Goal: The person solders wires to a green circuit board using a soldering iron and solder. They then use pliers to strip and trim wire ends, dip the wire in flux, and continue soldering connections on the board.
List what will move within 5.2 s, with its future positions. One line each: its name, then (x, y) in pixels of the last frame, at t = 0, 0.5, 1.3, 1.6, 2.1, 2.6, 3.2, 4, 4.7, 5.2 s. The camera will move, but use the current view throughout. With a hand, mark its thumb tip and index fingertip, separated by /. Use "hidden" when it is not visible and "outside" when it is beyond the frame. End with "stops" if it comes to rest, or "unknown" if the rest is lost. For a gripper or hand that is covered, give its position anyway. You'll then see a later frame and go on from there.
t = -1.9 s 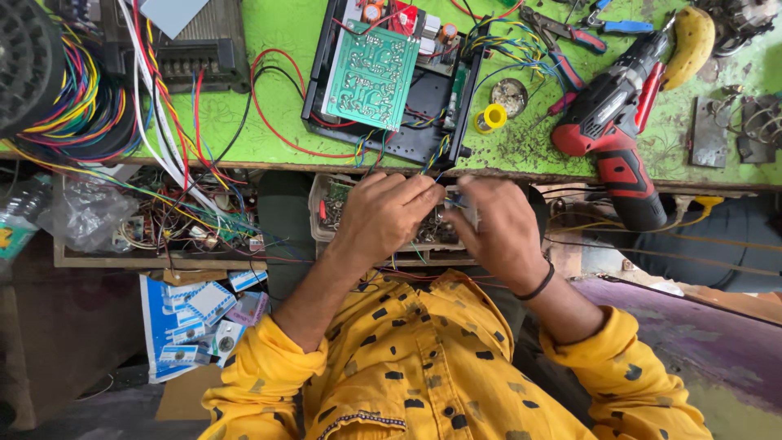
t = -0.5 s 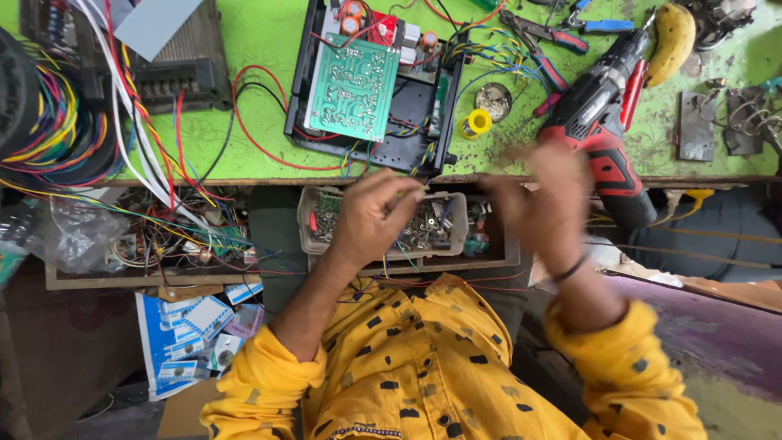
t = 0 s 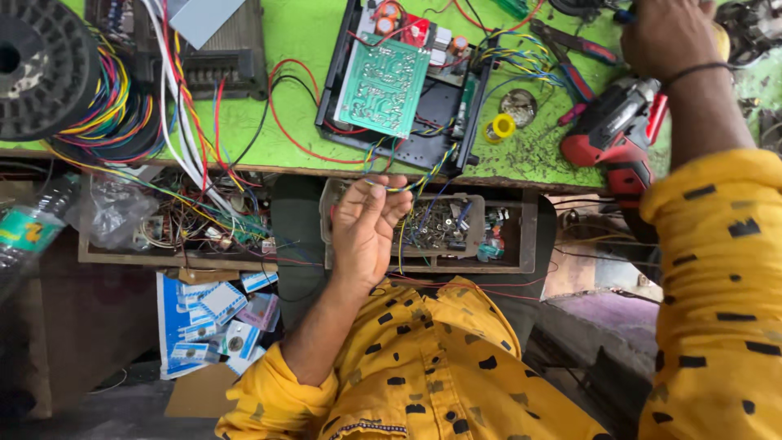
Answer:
blue-handled wire stripper pliers: hidden hidden (498, 267) (497, 254) (504, 252) (679, 156) (517, 180) (498, 179) (496, 178) (490, 184)
twisted yellow and blue wires: (418, 183) (426, 178) (453, 186) (455, 184) (457, 183) (446, 174) (472, 187) (456, 175) stops
left hand: (377, 188)/(383, 182) (397, 173)/(400, 157) (484, 233)/(486, 220) (491, 234)/(492, 221) (490, 236)/(492, 223) (439, 194)/(436, 189) (471, 194)/(469, 189) (456, 187)/(446, 187) (446, 180)/(445, 176) (440, 177)/(445, 175)

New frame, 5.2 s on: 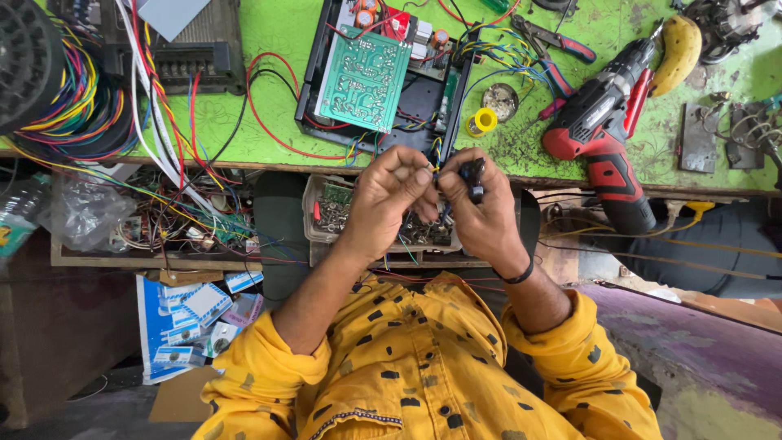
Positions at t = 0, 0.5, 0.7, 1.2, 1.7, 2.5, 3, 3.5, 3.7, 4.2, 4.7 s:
blue-handled wire stripper pliers: (473, 178) (486, 217) (483, 218) (479, 222) (473, 222) (489, 221) (474, 225) stops
twisted yellow and blue wires: (435, 169) (434, 165) (434, 168) (434, 171) (431, 169) (441, 178) (434, 174) (433, 166) (433, 168) (434, 167) (435, 151)
left hand: (423, 172)/(428, 170) (457, 206)/(458, 197) (455, 208)/(455, 199) (453, 209)/(451, 200) (451, 208)/(450, 199) (450, 199)/(446, 176) (433, 194)/(432, 188) (443, 199)/(444, 195) (444, 201)/(445, 196) (445, 200)/(446, 197) (450, 189)/(453, 193)
right hand: (440, 176)/(448, 176) (471, 222)/(479, 180) (466, 223)/(473, 180) (465, 227)/(466, 190) (463, 232)/(465, 210) (470, 223)/(471, 185) (457, 229)/(459, 190) (453, 229)/(456, 189) (453, 231)/(455, 198) (452, 229)/(459, 207) (457, 229)/(451, 211)

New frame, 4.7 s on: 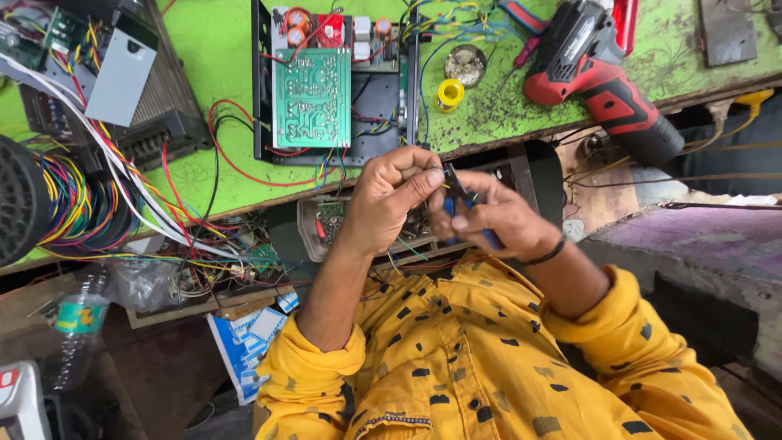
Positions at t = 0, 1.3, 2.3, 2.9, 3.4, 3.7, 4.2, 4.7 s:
blue-handled wire stripper pliers: (462, 205) (467, 209) (467, 188) (467, 126) (467, 62) (467, 17) stops
small round flux tin: (464, 66) (464, 66) (464, 66) (464, 66) (464, 66) (466, 64) (474, 27) (476, 177)
twisted yellow and blue wires: (409, 142) (413, 165) (405, 148) (415, 161) (421, 159) (421, 165) (420, 158) (422, 165)
left hand: (436, 175)/(441, 178) (431, 196)/(434, 185) (418, 172)/(425, 172) (422, 184)/(427, 171) (417, 186)/(421, 175) (419, 194)/(417, 183) (422, 184)/(423, 173) (432, 196)/(433, 196)
right hand: (455, 213)/(445, 196) (451, 221)/(447, 194) (444, 211)/(439, 199) (523, 20)/outside (476, 77)/(464, 21) (490, 97)/(469, 69) (477, 52)/(457, 3) (477, 202)/(497, 137)

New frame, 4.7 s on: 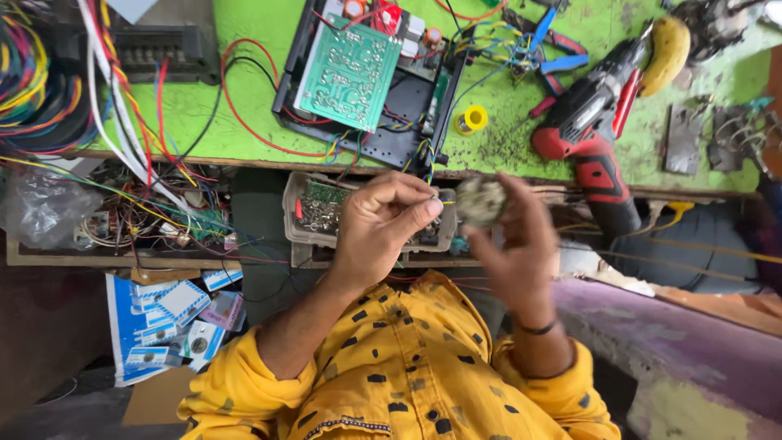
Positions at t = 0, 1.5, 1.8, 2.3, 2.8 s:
small round flux tin: (480, 200) (463, 196) (444, 209) (438, 216) (454, 186)
left hand: (432, 207)/(433, 207) (415, 199)/(412, 205) (417, 202)/(414, 204) (418, 203)/(415, 201) (427, 204)/(423, 214)
right hand: (466, 225)/(503, 171) (459, 225)/(487, 177) (439, 237)/(470, 189) (434, 243)/(460, 203) (458, 211)/(472, 167)

